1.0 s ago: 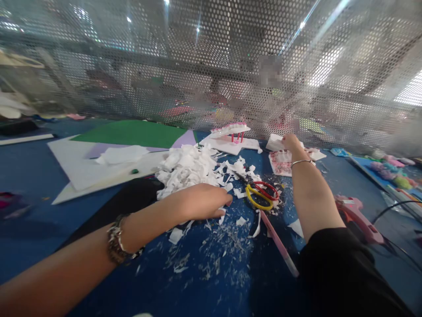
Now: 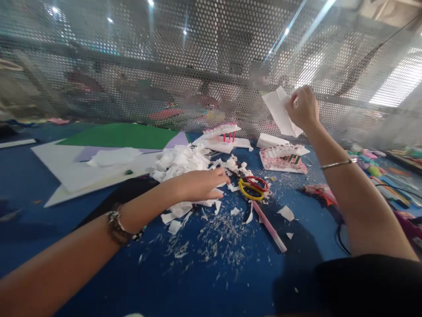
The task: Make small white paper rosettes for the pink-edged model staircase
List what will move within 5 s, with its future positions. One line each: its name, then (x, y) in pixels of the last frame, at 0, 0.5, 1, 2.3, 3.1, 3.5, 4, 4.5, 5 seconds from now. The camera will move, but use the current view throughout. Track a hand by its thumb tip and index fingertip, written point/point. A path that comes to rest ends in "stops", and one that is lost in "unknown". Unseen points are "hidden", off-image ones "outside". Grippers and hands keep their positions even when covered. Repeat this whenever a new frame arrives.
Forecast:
white tissue paper sheet: (280, 111) (258, 171) (250, 208) (251, 233) (257, 234) (251, 245) (249, 223) (248, 221) (247, 220)
pink pen: (269, 226) (269, 226) hidden (276, 214) (298, 216) (311, 217) stops
left hand: (223, 193)/(229, 184) (250, 192)/(246, 161) (243, 200)/(246, 191) (248, 251)/(248, 249) (240, 239)/(255, 243) (218, 257)/(243, 258) (226, 232)/(218, 238) (222, 225)/(213, 236) (222, 223)/(210, 232)
right hand: (291, 102)/(290, 103) (268, 166)/(267, 166) (267, 231)/(263, 222) (281, 218)/(270, 208) (298, 255)/(276, 216) outside/(256, 247) (272, 225)/(278, 233) (265, 212)/(267, 214) (264, 209)/(266, 211)

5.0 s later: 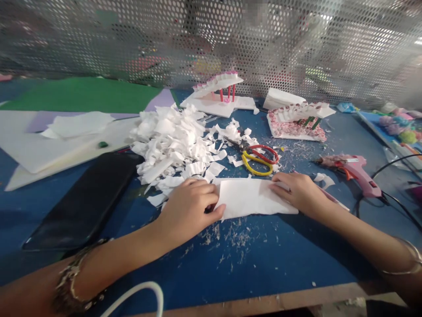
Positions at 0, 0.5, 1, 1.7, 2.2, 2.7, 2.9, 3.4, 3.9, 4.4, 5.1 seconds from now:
white tissue paper sheet: (252, 197) (250, 196) (254, 195) (254, 195) (255, 195) (253, 201) (257, 223) (257, 200) (257, 198) stops
left hand: (224, 202)/(210, 211) (222, 200)/(231, 184) (235, 244)/(255, 213) (235, 236)/(255, 214) (233, 230)/(254, 212) (233, 223)/(229, 170) (227, 225)/(243, 216) (226, 209)/(219, 213) (223, 200)/(211, 212) (222, 198)/(207, 210) (244, 243)/(263, 214)
right hand: (272, 186)/(274, 186) (272, 184)/(275, 183) (274, 183)/(274, 183) (276, 182)/(276, 183) (275, 186)/(271, 172) (292, 223)/(272, 192) (301, 240)/(269, 217) (281, 210)/(277, 197) (280, 205)/(288, 212) (279, 202)/(288, 210) (278, 201)/(296, 205)

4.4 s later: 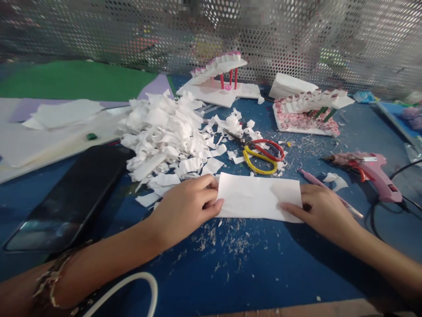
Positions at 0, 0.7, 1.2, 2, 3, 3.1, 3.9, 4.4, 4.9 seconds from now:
white tissue paper sheet: (258, 197) (257, 197) (256, 197) (258, 193) (253, 199) (253, 198) (255, 201) (275, 212) (237, 199)
left hand: (220, 198)/(203, 211) (242, 250)/(264, 218) (231, 252)/(258, 220) (244, 206)/(250, 200) (238, 198)/(233, 198) (237, 197)/(234, 194) (236, 197)/(248, 187) (276, 226)/(257, 212) (256, 215)/(244, 214)
right hand: (283, 204)/(292, 212) (282, 202)/(302, 208) (277, 264)/(259, 214) (265, 218)/(263, 204) (277, 197)/(284, 200) (276, 195)/(284, 196) (280, 205)/(279, 199) (295, 215)/(290, 209) (360, 200)/(359, 195)

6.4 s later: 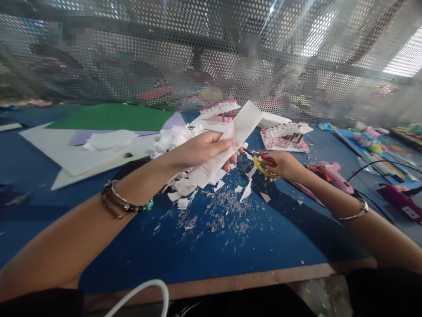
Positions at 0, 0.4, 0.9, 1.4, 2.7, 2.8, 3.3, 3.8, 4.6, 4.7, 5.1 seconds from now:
white tissue paper sheet: (228, 144) (230, 146) (238, 160) (240, 166) (240, 172) (240, 172) (241, 173) (237, 175) (230, 182) (231, 183) (241, 200)
scissors with red and yellow handles: (258, 161) (281, 158) (271, 177) (273, 181) (273, 183) (274, 184) (275, 186) (275, 183) (280, 176) (281, 172) (285, 175)
left hand: (237, 143)/(236, 157) (238, 146)/(239, 157) (248, 159)/(246, 172) (252, 167)/(247, 175) (250, 173)/(249, 180) (251, 175)/(252, 180) (250, 175)/(251, 180) (250, 174)/(248, 180) (251, 176)/(257, 175) (253, 177)/(255, 179) (265, 203)/(257, 200)
right hand: (266, 167)/(268, 166) (275, 167)/(277, 176) (270, 199)/(270, 191) (275, 198)/(275, 195) (274, 205)/(274, 195) (274, 207)/(275, 196) (272, 200)/(281, 198) (267, 191)/(283, 198) (272, 182)/(285, 194) (272, 183)/(281, 192) (263, 189)/(276, 190)

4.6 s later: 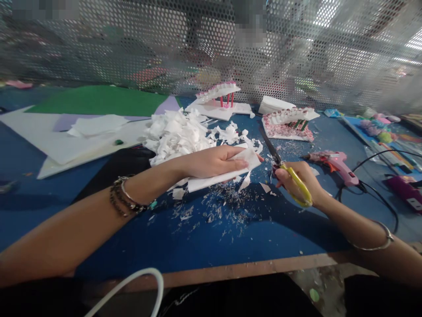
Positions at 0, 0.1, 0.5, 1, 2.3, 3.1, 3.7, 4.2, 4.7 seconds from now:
white tissue paper sheet: (228, 172) (228, 173) (239, 191) (257, 167) (259, 144) (258, 141) (260, 152) (258, 147) (242, 157)
scissors with red and yellow handles: (282, 166) (283, 162) (287, 165) (315, 150) (283, 174) (283, 171) (283, 175) (286, 170) (284, 169)
left hand: (250, 166)/(256, 165) (252, 167)/(254, 169) (264, 194)/(256, 191) (256, 176)/(251, 177) (256, 158)/(252, 159) (256, 156)/(251, 158) (260, 167)/(255, 168) (256, 160)/(248, 165) (241, 164)/(224, 168)
right hand: (272, 173)/(286, 185) (273, 173)/(282, 183) (262, 180)/(277, 181) (284, 159)/(297, 165) (283, 191)/(283, 184) (277, 181)/(283, 190) (284, 188)/(282, 190) (281, 176)/(286, 191) (277, 169)/(286, 190)

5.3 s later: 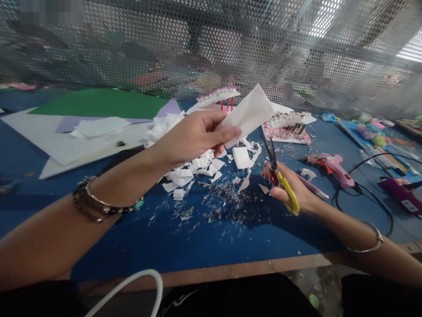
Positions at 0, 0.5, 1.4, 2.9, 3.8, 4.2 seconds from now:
white tissue paper sheet: (247, 115) (259, 149) (257, 148) (253, 151) (247, 160) (238, 152)
scissors with red and yellow handles: (278, 174) (272, 182) (274, 179) (274, 177) (277, 175) (278, 167)
left hand: (244, 132)/(233, 142) (253, 160)/(246, 164) (254, 159)/(245, 165) (254, 161)/(240, 167) (255, 165)/(245, 170) (244, 158)/(228, 161)
right hand: (270, 191)/(266, 178) (268, 202)/(268, 190) (271, 185)/(275, 195) (266, 183)/(279, 198) (267, 181)/(279, 198) (268, 174)/(276, 185)

